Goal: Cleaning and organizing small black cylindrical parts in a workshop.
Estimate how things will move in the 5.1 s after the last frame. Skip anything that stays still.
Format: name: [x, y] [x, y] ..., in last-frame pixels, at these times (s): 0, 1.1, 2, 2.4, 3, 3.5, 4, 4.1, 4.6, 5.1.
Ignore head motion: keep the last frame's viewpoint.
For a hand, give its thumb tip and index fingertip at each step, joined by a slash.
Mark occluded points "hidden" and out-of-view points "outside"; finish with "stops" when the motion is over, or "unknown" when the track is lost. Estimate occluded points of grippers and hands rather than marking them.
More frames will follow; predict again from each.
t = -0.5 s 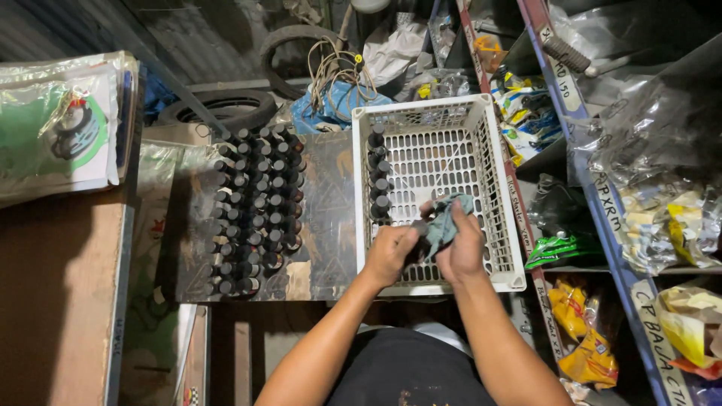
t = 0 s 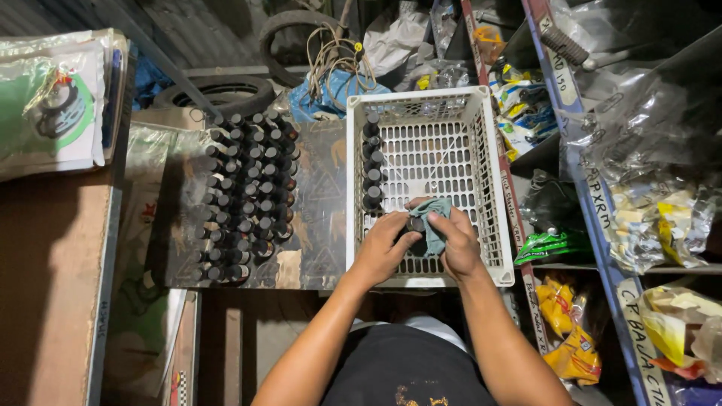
blue-green cleaning rag: [433, 220] [410, 210] [429, 208] [427, 213] [411, 206] [409, 200] [422, 194] [425, 193] [405, 213] [402, 214]
small dark bottle with black cap: [415, 224] [390, 226] [424, 220] [412, 226] [400, 220] [400, 213] [412, 217] [408, 214] [397, 221] [390, 226]
left hand: [420, 232]/[417, 224] [398, 242]/[397, 218] [438, 230]/[424, 215] [421, 232]/[419, 223] [412, 224]/[407, 217] [410, 219]/[406, 212] [421, 228]/[414, 212] [412, 225]/[408, 209] [402, 227]/[401, 211] [405, 225]/[400, 216]
right hand: [431, 215]/[417, 202] [441, 201]/[399, 181] [443, 203]/[430, 203] [412, 219]/[409, 214] [405, 212]/[402, 198] [414, 210]/[405, 203] [417, 193]/[410, 193] [424, 192]/[414, 189] [400, 196]/[393, 199] [404, 213]/[397, 208]

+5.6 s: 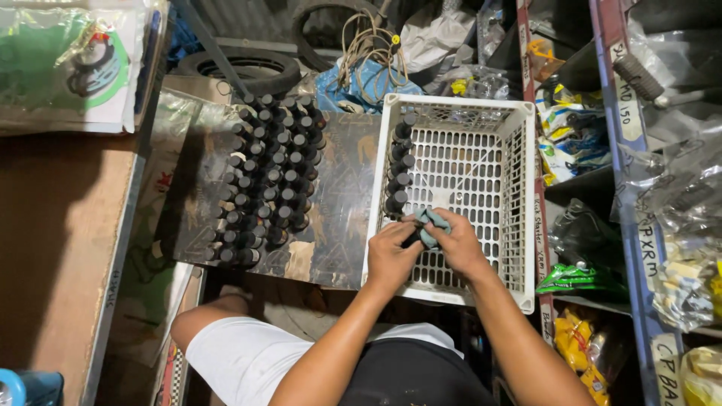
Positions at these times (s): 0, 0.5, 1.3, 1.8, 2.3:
blue-green cleaning rag: [432, 224] [432, 217] [401, 226] [403, 225] [399, 236]
small dark bottle with black cap: [414, 235] [417, 229] [394, 228] [388, 231] [382, 245]
left hand: [425, 238]/[422, 228] [422, 240]/[420, 225] [394, 240]/[394, 219] [394, 237]/[393, 219] [387, 243]/[385, 231]
right hand: [417, 225]/[415, 224] [426, 219]/[418, 212] [396, 240]/[397, 230] [394, 236]/[397, 220] [391, 243]/[393, 227]

